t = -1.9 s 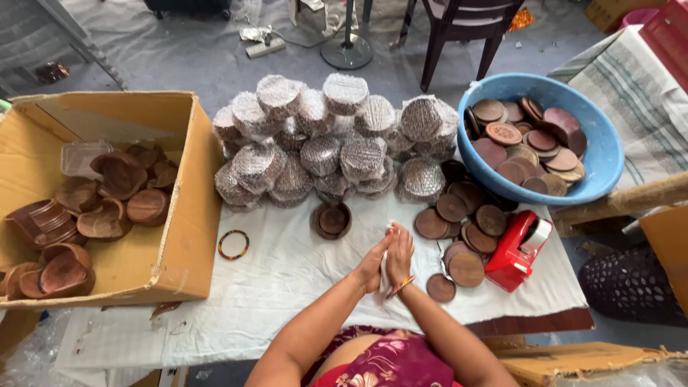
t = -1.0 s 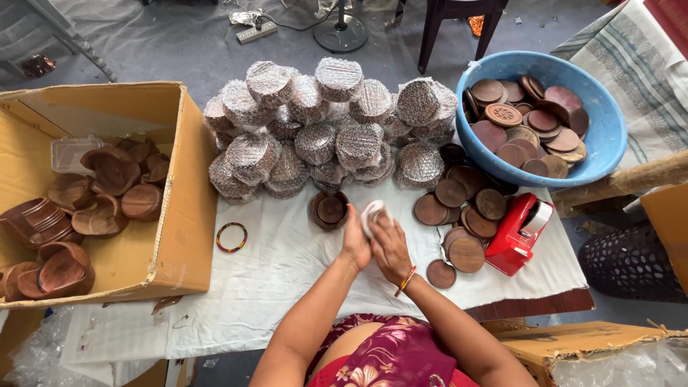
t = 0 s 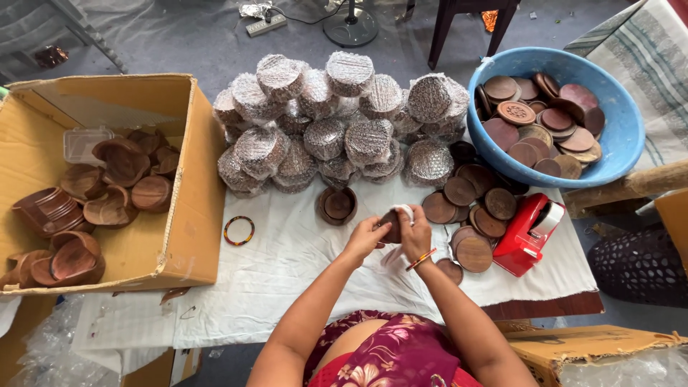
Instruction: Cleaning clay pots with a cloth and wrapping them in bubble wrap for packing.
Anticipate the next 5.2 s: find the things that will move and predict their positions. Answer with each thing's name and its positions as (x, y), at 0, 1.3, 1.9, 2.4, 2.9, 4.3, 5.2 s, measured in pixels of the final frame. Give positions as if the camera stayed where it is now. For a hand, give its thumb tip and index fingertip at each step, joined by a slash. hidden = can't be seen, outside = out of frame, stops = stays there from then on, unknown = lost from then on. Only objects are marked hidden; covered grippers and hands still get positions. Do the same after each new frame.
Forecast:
white cloth: (400, 231) (453, 233) (539, 176) (532, 175) (501, 168) (388, 233) (394, 228)
round wooden coaster: (390, 227) (348, 192) (372, 200) (342, 207) stops
small stack of wooden coasters: hidden hidden hidden hidden (498, 158) (446, 209) (446, 209)
round wooden coaster holder: (337, 204) (337, 204) (363, 206) (357, 212) (329, 214) stops
left hand: (389, 225)/(391, 225) (367, 221)/(356, 194) (374, 232)/(372, 209) (366, 230)/(360, 216) (371, 215)/(365, 200) (365, 213)/(385, 209) (368, 215)/(388, 209)
right hand: (401, 209)/(402, 209) (465, 222)/(463, 219) (557, 156)/(561, 143) (511, 164)/(533, 139) (496, 161)/(505, 153) (393, 250)/(377, 241) (388, 244)/(375, 234)

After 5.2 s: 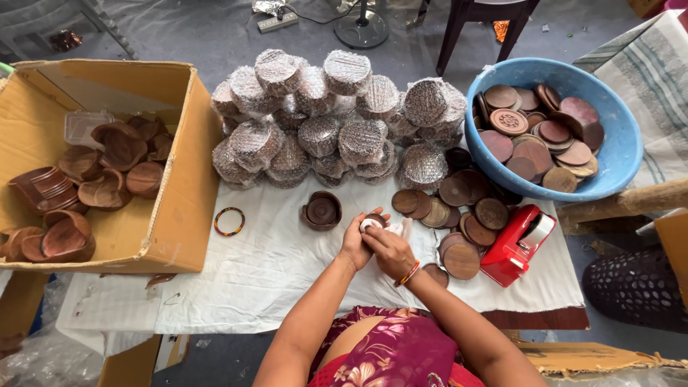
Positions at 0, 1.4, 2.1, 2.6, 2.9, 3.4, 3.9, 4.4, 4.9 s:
white cloth: (385, 228) (385, 224) (424, 265) (416, 240) (412, 226) (400, 226) (396, 237) (372, 221) (378, 234)
round wooden coaster: (373, 224) (378, 212) (399, 254) (396, 243) (395, 236) (373, 228) (370, 222) (368, 215) (365, 209)
left hand: (362, 214)/(382, 209) (360, 198)/(384, 195) (398, 231)/(411, 236) (383, 214)/(404, 211) (403, 238)/(400, 226) (360, 205)/(376, 200) (354, 204)/(375, 200) (350, 203)/(373, 198) (358, 187)/(364, 181)
right hand: (379, 244)/(365, 233) (369, 251)/(368, 236) (398, 204)/(398, 213) (396, 215)/(388, 202) (430, 199)/(413, 209) (379, 235)/(377, 219) (373, 236)/(367, 210) (369, 236)/(363, 214) (375, 254)/(365, 231)

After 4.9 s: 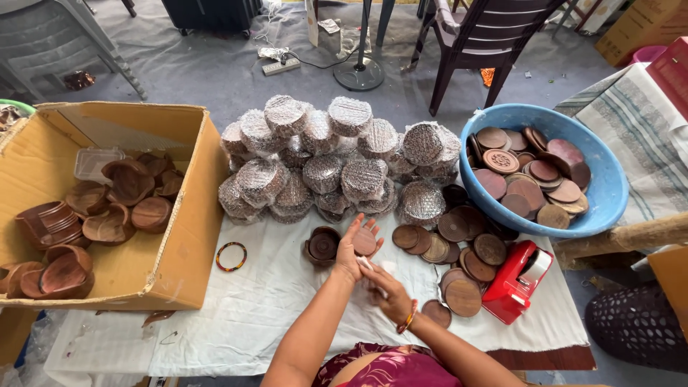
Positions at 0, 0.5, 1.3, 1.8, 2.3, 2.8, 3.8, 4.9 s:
white cloth: (376, 268) (389, 240) (389, 278) (373, 259) (375, 241) (377, 250) (366, 286) (399, 284)
round wooden coaster: (363, 242) (393, 275) (383, 261) hidden hidden hidden hidden (337, 243)
left hand: (356, 221)/(362, 214) (396, 249)/(400, 240) (389, 248)/(380, 245) (356, 234)/(381, 239) (367, 237)/(391, 250) (366, 241)/(380, 252) (369, 242)/(363, 227) (369, 247)/(360, 231)
right hand: (373, 287)/(363, 265) (398, 245)/(397, 228) (402, 241)/(395, 238) (379, 277)/(372, 258) (373, 257)/(371, 236) (379, 260)/(377, 246) (369, 278)/(363, 265) (392, 247)/(391, 233)

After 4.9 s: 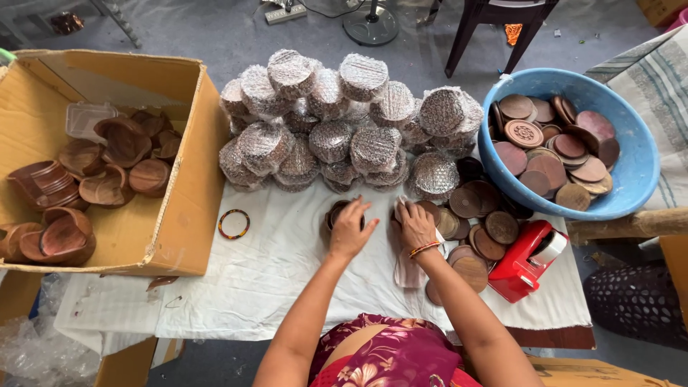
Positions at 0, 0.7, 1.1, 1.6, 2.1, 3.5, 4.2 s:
white cloth: (406, 258) (393, 231) (391, 201) (394, 248) (386, 238) (470, 222) (470, 222)
round wooden coaster: (406, 213) (378, 219) (386, 231) (395, 246) (383, 235) (349, 213) (381, 225)
round wooden coaster holder: (342, 217) (342, 217) (342, 217) (342, 217) (342, 217) (356, 213) (387, 227)
left hand: (378, 220)/(369, 203) (349, 200)/(375, 195) (373, 210)/(399, 209) (389, 221)/(407, 222) (379, 214)/(369, 206) (361, 235)/(358, 205) (387, 248)/(392, 215)
right hand: (401, 220)/(401, 206) (372, 244)/(369, 233) (394, 213)/(392, 193) (402, 209)/(392, 214) (388, 225)/(383, 220) (425, 278)/(432, 256) outside

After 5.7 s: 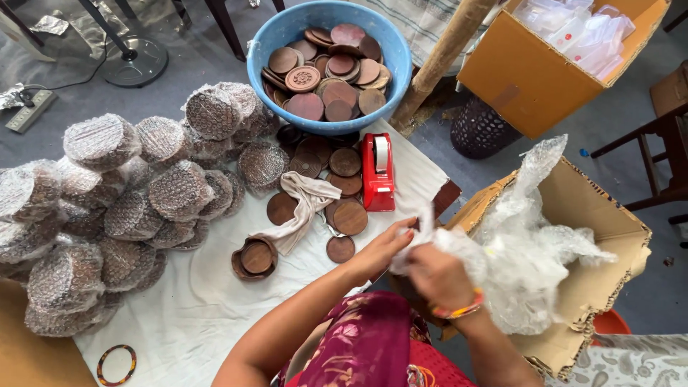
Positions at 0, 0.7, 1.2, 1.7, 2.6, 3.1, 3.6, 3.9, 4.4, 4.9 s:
white cloth: (301, 207) (301, 207) (301, 207) (301, 207) (301, 207) (301, 207) (301, 207) (301, 207) (301, 207) (308, 192)
bubble wrap sheet: (441, 245) (355, 221) (310, 240) (269, 270) (266, 277) (271, 270) (266, 276) (258, 278) (256, 271) (260, 254)
left hand: (414, 241)/(418, 225) (330, 204)/(329, 181) (280, 230)/(277, 214) (205, 276)/(207, 278) (267, 264)/(247, 238) (247, 261)/(244, 251) (236, 253)/(238, 260) (200, 264)/(206, 266) (224, 259)/(227, 257) (236, 274)/(211, 247)
right hand: (414, 264)/(413, 257) (497, 228)/(507, 212) (315, 225)/(319, 225) (281, 225)/(277, 221) (285, 256)/(271, 242) (290, 240)/(287, 237) (268, 261)/(271, 257) (280, 263)/(283, 261) (293, 262)/(300, 244) (283, 212)/(281, 197)

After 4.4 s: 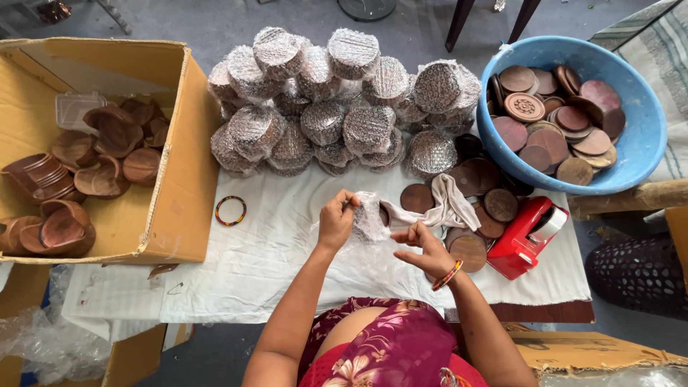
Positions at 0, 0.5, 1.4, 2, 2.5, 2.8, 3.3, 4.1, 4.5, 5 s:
white cloth: (446, 204) (452, 202) (493, 189) stops
bubble wrap sheet: (368, 231) (377, 221) (392, 239) (398, 240) (389, 230) (369, 214) (375, 216) (372, 214) (371, 216) (369, 220)
left hand: (352, 203)/(356, 204) (349, 221)/(347, 186) (371, 228)/(385, 217) (370, 224)/(359, 217) (348, 207)/(346, 208) (338, 204)/(338, 190) (369, 208)/(372, 194) (387, 211)/(385, 189) stops
right hand: (400, 248)/(414, 238) (415, 201)/(421, 188) (400, 236)/(401, 216) (425, 225)/(418, 208) (415, 213)/(417, 198) (391, 211)/(396, 199) (422, 223)/(434, 208) (410, 230)/(410, 225) (388, 241)/(391, 243) (395, 253)/(397, 256)

